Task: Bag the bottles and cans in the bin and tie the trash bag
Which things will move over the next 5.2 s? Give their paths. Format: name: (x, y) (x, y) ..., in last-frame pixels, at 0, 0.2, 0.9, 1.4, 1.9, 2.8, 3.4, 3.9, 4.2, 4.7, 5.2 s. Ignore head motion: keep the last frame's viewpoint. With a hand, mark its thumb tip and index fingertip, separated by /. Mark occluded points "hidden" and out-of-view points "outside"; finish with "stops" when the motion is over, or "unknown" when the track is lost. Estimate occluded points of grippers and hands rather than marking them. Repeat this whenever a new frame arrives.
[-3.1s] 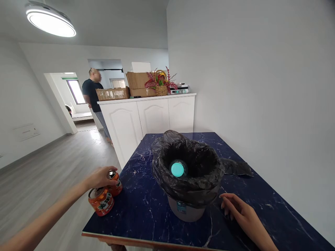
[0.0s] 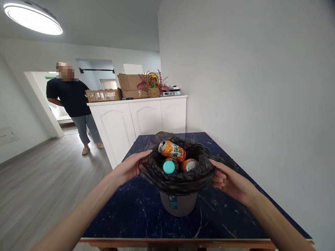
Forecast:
orange soda can: (172, 151) (172, 151) hidden hidden hidden hidden hidden hidden (133, 174) (115, 212) hidden
black trash bag with bottles and cans: (177, 167) (179, 160) (179, 145) (175, 137) (173, 137) (171, 104) (99, 210) (124, 194) (138, 205) (142, 219) (135, 238)
mauve plastic waste bin: (178, 193) (178, 193) (180, 179) (177, 168) (177, 165) (173, 166) stops
plastic bottle with teal cap: (170, 167) (170, 167) (183, 135) (176, 128) (175, 129) hidden hidden hidden hidden hidden hidden
left hand: (152, 151)/(154, 154) (149, 141)/(149, 141) (155, 116)/(151, 115) (141, 110)/(144, 112) (146, 114)/(148, 115) (113, 67)/(102, 75) (23, 127)/outside (62, 172)/(53, 171) (80, 200)/(80, 189) (89, 213)/(73, 222) (50, 230)/(50, 230)
right hand: (211, 160)/(220, 173) (211, 146)/(217, 153) (206, 122)/(210, 121) (199, 113)/(204, 115) (189, 108)/(186, 110) (218, 39)/(224, 44) (170, 118)/(178, 118) (174, 165)/(186, 174) (184, 186)/(193, 192) (198, 192)/(209, 204) (207, 199)/(210, 206)

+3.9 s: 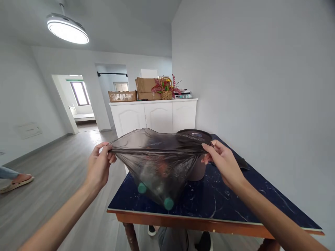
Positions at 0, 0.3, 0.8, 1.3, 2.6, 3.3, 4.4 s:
orange soda can: hidden (162, 155) (151, 179) hidden hidden hidden hidden
black trash bag with bottles and cans: (159, 166) (167, 177) (172, 186) (168, 197) (170, 193) (173, 195) (172, 189)
left hand: (116, 145)/(109, 145) (125, 169)/(121, 163) (134, 177)/(121, 183) (110, 183)/(108, 185) (176, 184)/(177, 173) (178, 166)/(174, 171) unknown
right hand: (201, 144)/(209, 152) (207, 161)/(213, 168) (219, 165)/(227, 177) (225, 173)/(226, 181) (189, 168)/(191, 173) (182, 173)/(176, 169) (201, 158)/(198, 167)

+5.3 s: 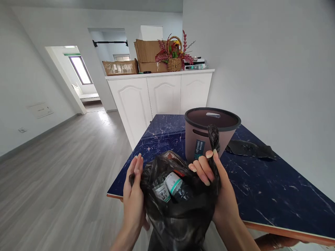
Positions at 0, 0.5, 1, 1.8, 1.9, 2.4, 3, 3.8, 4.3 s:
black trash bag with bottles and cans: (175, 201) (163, 194) (158, 213) (166, 207) (167, 202) (169, 195) (163, 201) (164, 208) (159, 202)
left hand: (138, 167)/(136, 157) (123, 139)/(126, 136) (147, 137)/(154, 143) (152, 172)/(155, 163) (141, 164)/(148, 158) (131, 148)/(130, 174) (148, 152)/(144, 159) (151, 163)/(153, 175) (156, 197)/(169, 182)
right hand: (214, 151)/(209, 163) (182, 159)/(173, 170) (140, 181)/(134, 196) (170, 155)/(164, 164) (189, 153)/(183, 160) (205, 155)/(195, 162) (160, 177)/(158, 189) (150, 198)/(152, 159) unknown

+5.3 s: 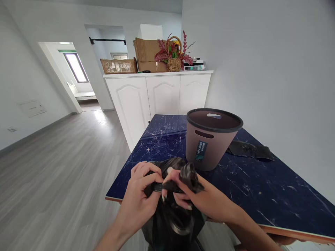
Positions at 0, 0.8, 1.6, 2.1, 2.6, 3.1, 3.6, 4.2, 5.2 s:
black trash bag with bottles and cans: (172, 211) (172, 204) (165, 197) (162, 198) (183, 205) (244, 187) (288, 174) (295, 172) (295, 172)
left hand: (159, 181)/(162, 194) (162, 177)/(176, 175) (142, 160)/(147, 161) (140, 160)/(145, 163) (126, 165)/(138, 163) (154, 170)/(153, 171) (153, 171)/(153, 173) (160, 169)/(159, 171) (165, 167)/(164, 169)
right hand: (166, 177)/(175, 199) (180, 181)/(171, 186) (202, 200)/(193, 204) (176, 200)/(175, 183) (207, 202)/(206, 205) unknown

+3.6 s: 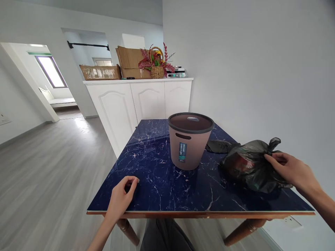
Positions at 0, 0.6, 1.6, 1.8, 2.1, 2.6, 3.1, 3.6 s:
left hand: (139, 178)/(139, 181) (146, 176)/(145, 178) (151, 173)/(151, 175) stops
right hand: (265, 154)/(270, 160) (208, 178)/(205, 179) (200, 174)/(198, 177) (200, 175)/(198, 177) (200, 175)/(198, 177) (200, 175)/(198, 178) (201, 173)/(198, 174) (201, 159)/(202, 154)

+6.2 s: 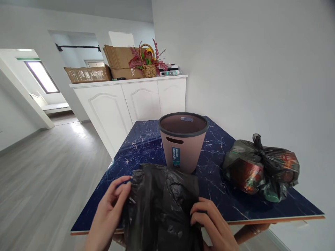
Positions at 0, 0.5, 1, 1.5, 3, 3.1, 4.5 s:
empty black trash bag: (161, 208) (145, 214) (159, 218) (166, 209) (149, 174) (153, 163) (168, 111)
left hand: (133, 184)/(132, 178) (106, 178)/(104, 171) (121, 183)/(120, 165) (146, 238)/(158, 209) unknown
right hand: (193, 224)/(190, 221) (199, 201)/(192, 194) (182, 195)/(192, 209) (199, 177)/(208, 191) (194, 128)/(183, 129) (214, 107)/(196, 113) (184, 110)/(186, 111)

